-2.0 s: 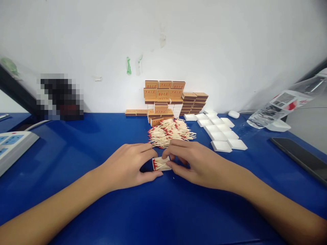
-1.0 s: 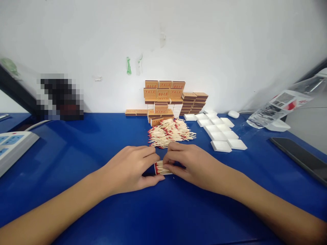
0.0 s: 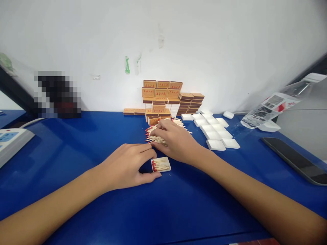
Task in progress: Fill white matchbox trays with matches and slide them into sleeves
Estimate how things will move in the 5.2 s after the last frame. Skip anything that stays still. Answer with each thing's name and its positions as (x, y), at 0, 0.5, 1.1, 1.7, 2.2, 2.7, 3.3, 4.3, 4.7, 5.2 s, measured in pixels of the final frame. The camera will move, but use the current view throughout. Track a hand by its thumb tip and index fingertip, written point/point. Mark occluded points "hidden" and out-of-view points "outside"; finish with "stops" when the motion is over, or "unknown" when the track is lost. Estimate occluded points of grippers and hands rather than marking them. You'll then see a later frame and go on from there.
white matchbox tray: (161, 165) (160, 164) (157, 158) stops
small bunch of red-tipped matches: hidden (156, 135) (160, 138) (157, 154) (157, 156) (157, 157) hidden hidden hidden hidden
red-tipped match: hidden hidden (142, 138) (142, 138) (142, 138) (142, 138) (142, 138) (142, 138) (148, 145) (148, 140)
left hand: (158, 172)/(153, 163) (157, 171)/(152, 162) (154, 164)/(149, 156) (155, 163)/(150, 155) (154, 164)/(149, 156) (155, 164)/(150, 156) (155, 165)/(150, 156) (148, 145)/(145, 139) (146, 144)/(143, 145) (145, 140)/(142, 142)
right hand: (154, 141)/(154, 137) (160, 136)/(158, 140) (165, 139)/(168, 142) (163, 155)/(163, 154) (165, 154)/(169, 158) (163, 153)/(162, 155) (162, 157)/(160, 158) (163, 142)/(164, 145) (163, 143)/(164, 145) (165, 152)/(166, 154)

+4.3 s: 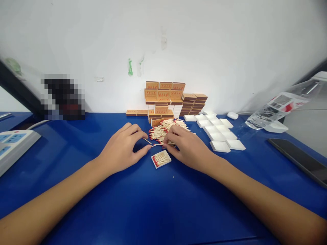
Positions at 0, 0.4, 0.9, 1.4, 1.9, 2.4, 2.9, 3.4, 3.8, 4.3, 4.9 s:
red-tipped match: (148, 142) (152, 146) (152, 141) (164, 151) hidden hidden hidden hidden hidden hidden hidden
red-tipped match: hidden hidden hidden hidden (165, 149) (167, 152) (166, 148) (160, 159) hidden hidden hidden
left hand: (151, 145)/(148, 140) (149, 144)/(146, 145) (148, 140)/(145, 143) (161, 152)/(158, 155) (157, 154)/(152, 155) (150, 159)/(148, 164) (163, 174)/(151, 157) (158, 165)/(153, 158) (159, 166)/(156, 157) (161, 164)/(158, 162) (160, 168)/(157, 154)
right hand: (166, 142)/(167, 145) (166, 143)/(167, 146) (168, 152)/(169, 155) (176, 143)/(178, 146) (169, 152)/(171, 152) (171, 150)/(173, 152) (171, 147)/(173, 148) (167, 161)/(168, 162) (172, 148)/(172, 152) (172, 147)/(175, 149) (178, 147)/(181, 150)

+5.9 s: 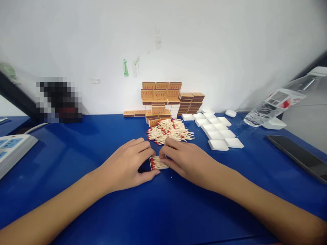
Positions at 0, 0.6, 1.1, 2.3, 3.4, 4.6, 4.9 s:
few red-tipped matches: hidden (165, 146) (159, 157) (158, 161) hidden hidden hidden
right hand: (163, 158)/(164, 161) (169, 146)/(165, 146) (164, 155)/(165, 157) (165, 162)/(167, 166) (164, 156)/(166, 158) (165, 156)/(167, 160) (177, 141)/(179, 145)

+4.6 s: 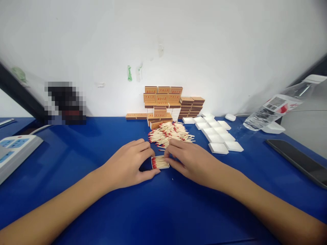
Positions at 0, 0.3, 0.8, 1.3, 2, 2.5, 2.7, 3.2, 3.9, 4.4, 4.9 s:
white matchbox tray: (160, 163) (160, 162) (162, 161) (163, 158) (163, 158) (173, 147) (173, 144) (173, 141) (168, 137) hidden hidden
orange matchbox sleeve: (198, 99) (198, 99) (198, 99) (203, 92) (157, 139) (156, 142) (156, 142) (158, 143) (161, 138) (153, 132) (117, 116)
left hand: (159, 170)/(152, 162) (159, 168)/(154, 160) (161, 167)/(157, 157) (160, 157)/(157, 144) (150, 147)/(153, 136) (149, 149)/(154, 139) (148, 148)/(153, 139) (150, 149)/(155, 138) (154, 145)/(155, 133) (148, 138)/(147, 128) (118, 118)/(113, 115)
right hand: (167, 159)/(169, 162) (179, 144)/(181, 148) (205, 109)/(208, 113) (202, 88)/(210, 95) (166, 166)/(167, 154) (176, 154)/(175, 144) (178, 150)/(176, 140) (176, 147)/(174, 137) (175, 141)/(173, 130) (170, 150)/(166, 134) (176, 149)/(170, 147)

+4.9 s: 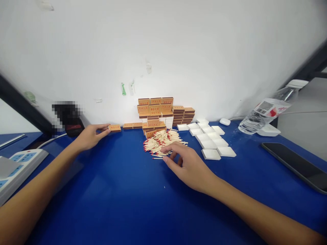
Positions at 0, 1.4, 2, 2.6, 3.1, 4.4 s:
white matchbox tray: (182, 127) (182, 127) (180, 126) (156, 173) (158, 173) (156, 169)
left hand: (115, 130)/(112, 126) (135, 154)/(136, 153) (137, 156)/(139, 156) (152, 183)/(152, 160) (155, 184)/(153, 165) (153, 176)/(152, 167)
right hand: (166, 158)/(162, 155) (188, 105)/(190, 110) (186, 128)/(184, 130) (161, 179)/(161, 182) (167, 143)/(169, 143) (173, 141)/(178, 145)

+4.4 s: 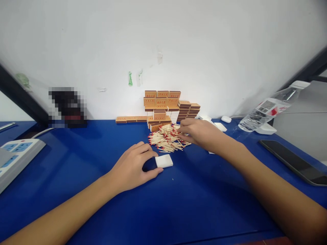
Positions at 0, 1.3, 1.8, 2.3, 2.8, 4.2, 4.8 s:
bunch of red-tipped matches: (175, 131) (163, 157) stops
left hand: (162, 168)/(159, 160) (158, 163)/(154, 161) (157, 162)/(154, 160) (156, 160)/(153, 163) (156, 160)/(156, 161) (156, 162)/(157, 161) (155, 160)/(152, 159)
right hand: (180, 135)/(185, 139) (172, 160)/(176, 163) (171, 160)/(176, 158) (169, 159)/(170, 162) (171, 156)/(170, 159) (172, 154)/(171, 157) (170, 156)/(169, 158)

